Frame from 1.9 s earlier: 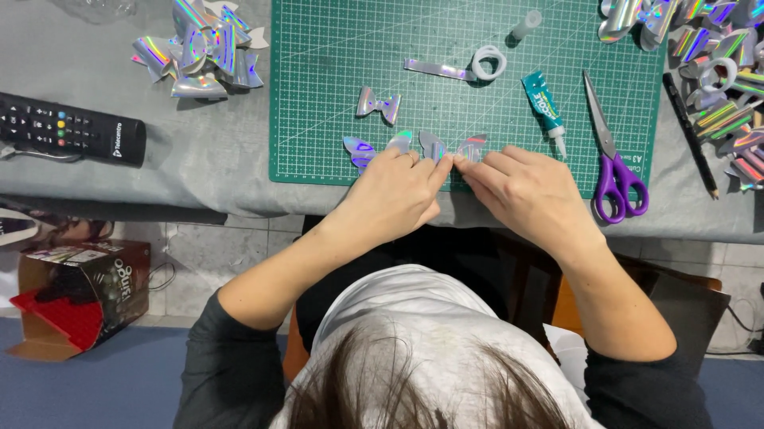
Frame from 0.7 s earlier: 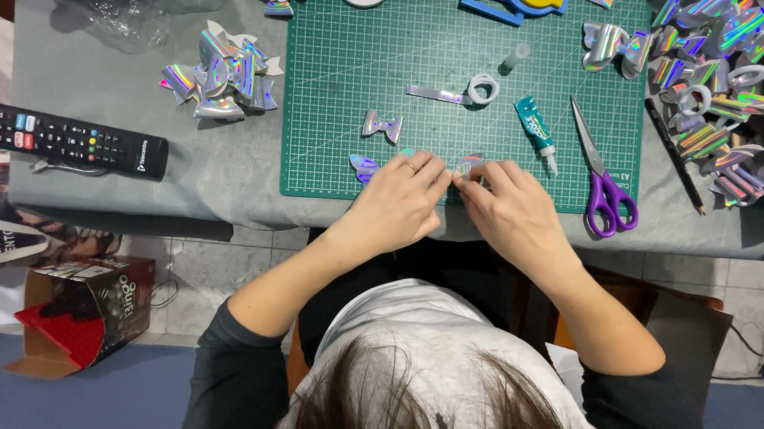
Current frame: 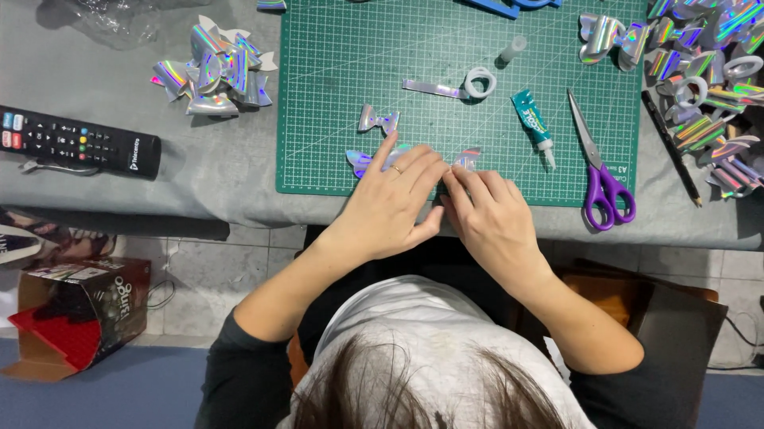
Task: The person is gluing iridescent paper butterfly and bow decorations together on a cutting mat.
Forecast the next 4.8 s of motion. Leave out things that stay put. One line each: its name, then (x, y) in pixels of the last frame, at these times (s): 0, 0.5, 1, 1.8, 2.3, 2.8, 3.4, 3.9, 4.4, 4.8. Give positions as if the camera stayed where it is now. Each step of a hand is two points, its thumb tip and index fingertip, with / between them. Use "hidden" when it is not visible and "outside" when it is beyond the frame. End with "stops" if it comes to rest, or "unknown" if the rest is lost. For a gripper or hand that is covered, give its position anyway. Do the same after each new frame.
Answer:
left hand: (439, 212)/(441, 164) outside outside outside outside outside/(552, 428) (422, 197)/(428, 166) (423, 206)/(437, 165) (427, 207)/(437, 165) (429, 207)/(442, 166)
right hand: (448, 204)/(447, 170) (447, 200)/(451, 168) (446, 203)/(449, 171) (446, 205)/(450, 171) (447, 204)/(451, 170) (447, 203)/(450, 169) (458, 208)/(447, 171) (458, 204)/(448, 177) (455, 203)/(451, 186) (457, 206)/(450, 186)

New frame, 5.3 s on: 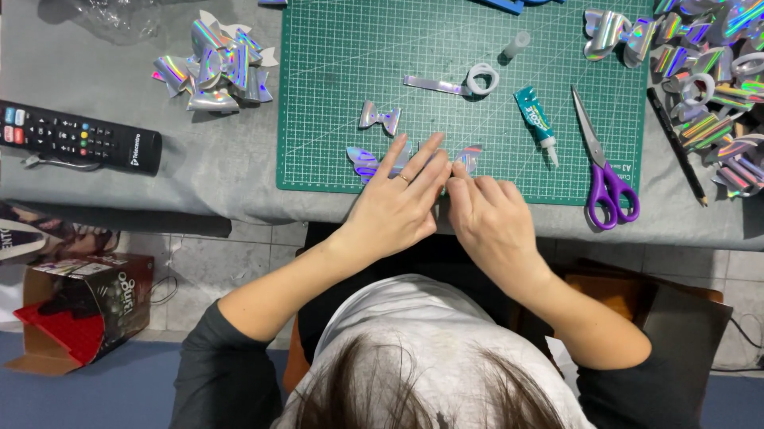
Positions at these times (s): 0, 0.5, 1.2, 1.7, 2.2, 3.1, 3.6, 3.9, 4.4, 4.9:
teal glue tube: (536, 122) (536, 122) (550, 99) (500, 123) (469, 143) (494, 135) (542, 133) (474, 143) (429, 143) (416, 138)
flat iridescent paper butterfly: (374, 163) (374, 163) (361, 160) (357, 155) (363, 157) (368, 155) stops
layered iridescent butterfly bow: (460, 160) (464, 155) (411, 143) stops
left hand: (429, 210)/(444, 166) (444, 194)/(450, 152) (370, 201)/(373, 172) (388, 210)/(378, 169) (403, 219)/(390, 174) (404, 222)/(390, 179) (403, 222)/(392, 182) (412, 223)/(398, 178) (422, 219)/(393, 163) (422, 219)/(397, 165)
right hand: (459, 196)/(455, 181) (490, 158)/(492, 141) (552, 112)/(556, 111) (523, 120)/(511, 119) (478, 147)/(473, 140) (502, 139)/(493, 135) (569, 136)/(556, 136) (485, 143)/(480, 138) (430, 145)/(432, 137) (410, 142)/(413, 135)

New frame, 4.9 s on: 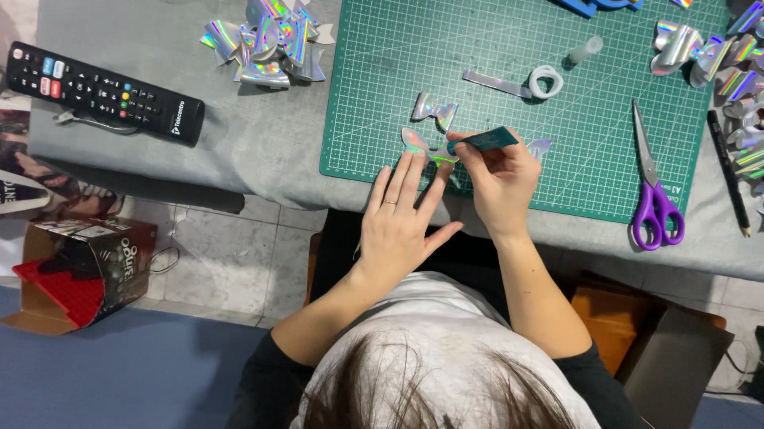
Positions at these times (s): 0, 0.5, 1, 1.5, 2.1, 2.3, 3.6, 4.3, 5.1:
teal glue tube: (480, 142) (479, 141) (477, 140) (479, 141) (485, 142) (488, 142) (591, 133) stops
small iridescent paper bow: (433, 111) (433, 111) (433, 111) (433, 111) (433, 111) (433, 111) (433, 111) (440, 122) (427, 146)
left hand: (460, 224)/(445, 165) (463, 223)/(445, 166) (462, 223)/(447, 167) (462, 224)/(448, 165) (464, 224)/(449, 166) (464, 226)/(449, 165) (415, 148)/(398, 95) (439, 111)/(448, 98) (422, 160)/(427, 131)
right hand: (460, 144)/(465, 137) (461, 143)/(466, 138) (459, 141)/(465, 139) (459, 142)/(467, 142) (466, 141)/(471, 138) (468, 140)/(472, 139) (600, 120)/(624, 98) (467, 143)/(468, 118) (449, 160)/(460, 138)

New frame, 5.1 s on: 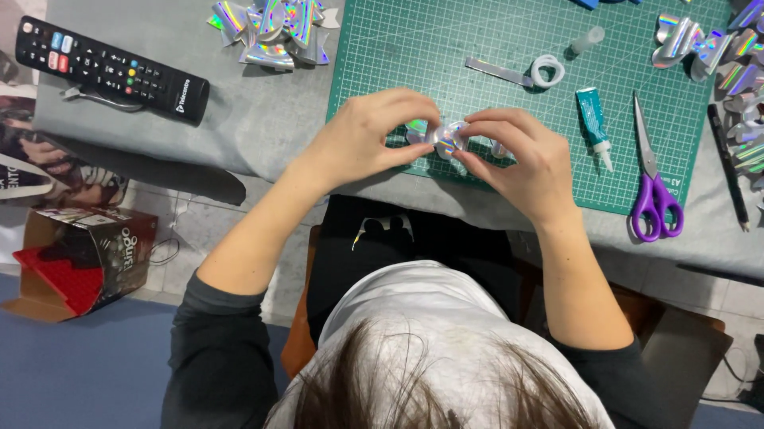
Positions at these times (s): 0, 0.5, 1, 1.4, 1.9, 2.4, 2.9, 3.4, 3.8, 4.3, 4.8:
flat iridescent paper butterfly: (432, 145) (432, 145) (432, 145) hidden hidden hidden (439, 136) (443, 132) stops
left hand: (428, 149)/(435, 119) (425, 159)/(427, 140) (424, 159)/(426, 143) (424, 160)/(427, 144) (423, 158)/(427, 144) (422, 159)/(428, 143) (411, 170)/(433, 141) (417, 172)/(435, 144) (413, 179)/(435, 143) stops
right hand: (455, 150)/(467, 128) (451, 157)/(451, 140) (452, 160)/(451, 143) (453, 159)/(451, 143) (452, 159)/(453, 142) (452, 159)/(452, 144) (457, 163)/(446, 147) (454, 174)/(446, 146) (452, 177)/(447, 146) (453, 172)/(446, 145) (462, 173)/(447, 143)

